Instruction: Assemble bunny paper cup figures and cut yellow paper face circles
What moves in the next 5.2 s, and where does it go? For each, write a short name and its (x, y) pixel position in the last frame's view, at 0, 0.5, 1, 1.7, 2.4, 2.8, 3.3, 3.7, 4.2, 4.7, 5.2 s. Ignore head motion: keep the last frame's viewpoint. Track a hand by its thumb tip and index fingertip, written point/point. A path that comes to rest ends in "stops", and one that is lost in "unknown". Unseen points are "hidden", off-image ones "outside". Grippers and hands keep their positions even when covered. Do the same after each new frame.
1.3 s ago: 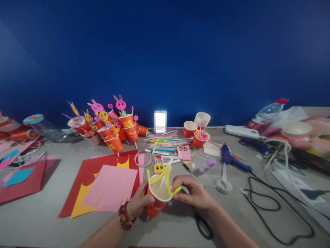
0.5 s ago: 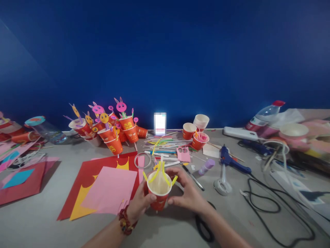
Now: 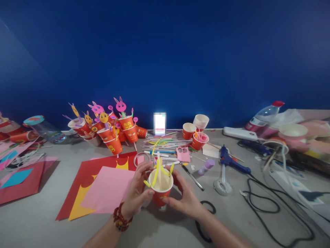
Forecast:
red paper cup with yellow straws: (161, 188) (164, 186) (163, 187) (134, 176) (128, 186) (130, 194) (127, 183) (131, 182) (130, 181) (130, 183) (131, 185)
yellow paper bunny face with pink ears: (158, 170) (158, 170) (158, 170) (158, 170) (158, 170) (158, 169) (162, 179) (167, 188) (167, 181) (169, 184) (169, 184)
purple glue stick: (205, 168) (205, 168) (205, 168) (205, 168) (205, 168) (205, 168) (205, 168) (205, 168) (205, 168) (205, 168) (171, 195)
purple glue stick cap: (210, 163) (210, 163) (210, 163) (210, 163) (210, 163) (210, 163) (210, 163) (210, 163) (210, 163) (210, 163) (162, 191)
left hand: (154, 191)/(151, 166) (150, 188)/(154, 186) (150, 187)/(152, 176) (130, 171)/(133, 170) (130, 182)/(122, 165) (133, 190)/(123, 171) (129, 178)/(120, 163) (131, 176)/(122, 163) (131, 182)/(122, 164) unknown
right hand: (163, 200)/(165, 168) (166, 199)/(170, 168) (165, 198)/(170, 165) (170, 179)/(168, 165) (168, 180)/(167, 175) (160, 173)/(163, 166) (170, 183)/(165, 185) (177, 197)/(170, 197) (176, 189)/(170, 187) (206, 174)/(216, 166) (174, 197)/(173, 192)

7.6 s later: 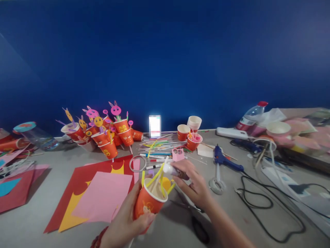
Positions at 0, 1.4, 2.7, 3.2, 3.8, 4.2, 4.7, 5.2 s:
red paper cup with yellow straws: (150, 200) (148, 207) (128, 177) (129, 179) stops
purple glue stick: (173, 172) (173, 175) (153, 171) (166, 184) (170, 209) (169, 211) (167, 224) (198, 155)
purple glue stick cap: (150, 174) (150, 174) (148, 176) (153, 185) (157, 203) (158, 210) (160, 224) (201, 152)
left hand: (155, 209)/(149, 174) (151, 213)/(150, 179) (129, 175)/(129, 171) (134, 186)/(129, 176) (155, 208)/(159, 195) (161, 218)/(165, 203) (167, 241)/(171, 214) (125, 202)/(121, 219)
right hand: (175, 178)/(170, 167) (177, 181)/(172, 172) (152, 178)/(153, 172) (155, 183)/(158, 187) (173, 220)/(167, 205) (173, 223)/(161, 193) (169, 240)/(153, 197) (192, 157)/(196, 162)

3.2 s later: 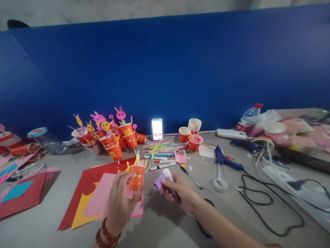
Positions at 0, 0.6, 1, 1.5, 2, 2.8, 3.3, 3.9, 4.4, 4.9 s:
red paper cup with yellow straws: (136, 177) (137, 177) (137, 177) (137, 177) (137, 177) (135, 178) (124, 174) (133, 175) (130, 172) (130, 172)
purple glue stick: (170, 181) (175, 204) (175, 206) (173, 216) (199, 156) (197, 161) stops
purple glue stick cap: (159, 183) (162, 198) (163, 204) (166, 216) (201, 152) (200, 155) stops
thin white tape roll: (144, 165) (144, 165) (144, 165) (144, 165) (144, 165) (144, 165) (141, 164) (162, 189) (169, 207) (171, 189)
left hand: (141, 184)/(136, 175) (161, 203)/(164, 191) (167, 211)/(170, 198) (173, 230)/(176, 207) (134, 197)/(131, 212) (138, 180)/(123, 164) (128, 177)/(113, 165) (133, 184)/(124, 167) (162, 210)/(165, 208) (162, 190)/(165, 188)
right hand: (160, 180)/(163, 185) (178, 214)/(172, 200) (178, 217)/(166, 191) (175, 232)/(159, 194) (194, 156)/(198, 161) (164, 173)/(163, 171) (149, 170)/(145, 171) (168, 198)/(173, 194) (179, 211)/(178, 209) (182, 191)/(182, 198)

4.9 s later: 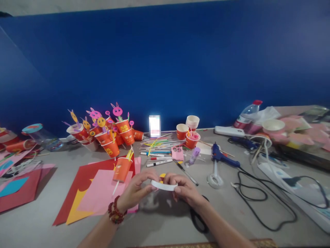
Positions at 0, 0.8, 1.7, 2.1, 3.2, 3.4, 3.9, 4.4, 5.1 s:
yellow paper bunny face with pink ears: (163, 176) (163, 176) (163, 176) (163, 176) (163, 176) (163, 176) (163, 176) (163, 176) (164, 189)
thin white tape roll: (164, 185) (159, 186) (156, 173) (155, 171) (156, 173) (156, 173) (145, 163) (152, 167) (148, 162)
small piece of white tape: hidden hidden hidden hidden hidden hidden (180, 168) (174, 162) (175, 163)
left hand: (155, 186)/(158, 184) (159, 189)/(159, 186) (157, 182)/(160, 181) (159, 181)/(164, 180) (156, 182)/(163, 177) (156, 180)/(163, 177) (141, 169)/(146, 163) (148, 172)/(155, 169) (158, 190)/(171, 180)
right hand: (175, 187)/(176, 194) (169, 186)/(174, 197) (167, 178)/(166, 171) (166, 178)/(166, 176) (166, 180)/(166, 181) (166, 180)/(166, 183) (180, 173)/(180, 174) (176, 168)/(175, 166) (175, 172)/(173, 168)

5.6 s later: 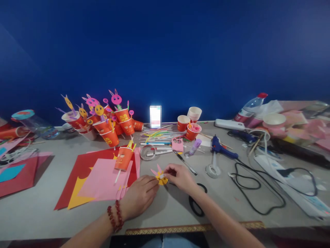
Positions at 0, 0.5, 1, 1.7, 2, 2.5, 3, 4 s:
yellow paper bunny face with pink ears: (162, 178) (161, 177) (162, 176) (169, 162) (172, 150) (165, 161) (166, 166) (163, 159)
small piece of white tape: (162, 176) (162, 177) (163, 177) (169, 162) (171, 151) (164, 162) (166, 169) hidden
left hand: (155, 194)/(163, 188) (156, 193)/(162, 188) (158, 198)/(164, 187) (153, 188)/(155, 189) (157, 168)/(160, 153) (162, 162)/(161, 168) (164, 168)/(171, 173) (161, 164)/(163, 170)
right hand: (166, 175)/(164, 176) (166, 175)/(164, 177) (167, 173)/(166, 169) (171, 161)/(171, 155) (174, 150)/(175, 143) (169, 159)/(167, 154) (170, 158)/(155, 167) (167, 163)/(163, 162)

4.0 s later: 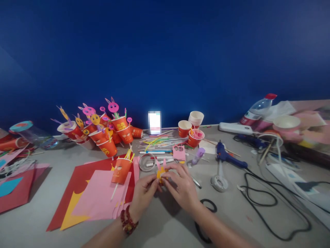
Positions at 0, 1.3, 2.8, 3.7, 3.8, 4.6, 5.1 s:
yellow paper bunny face with pink ears: (161, 175) (160, 178) (160, 181) (161, 183) (160, 182) (162, 181) (162, 180)
left hand: (160, 179)/(163, 185) (159, 185)/(163, 185) (158, 188)/(163, 187) (159, 188)/(163, 188) (158, 187)/(163, 187) stops
right hand: (167, 177)/(163, 177) (166, 181)/(161, 181) (166, 183)/(160, 184) (166, 182)/(161, 185) (166, 182)/(161, 184) (171, 179)/(167, 182) (166, 184)/(163, 184)

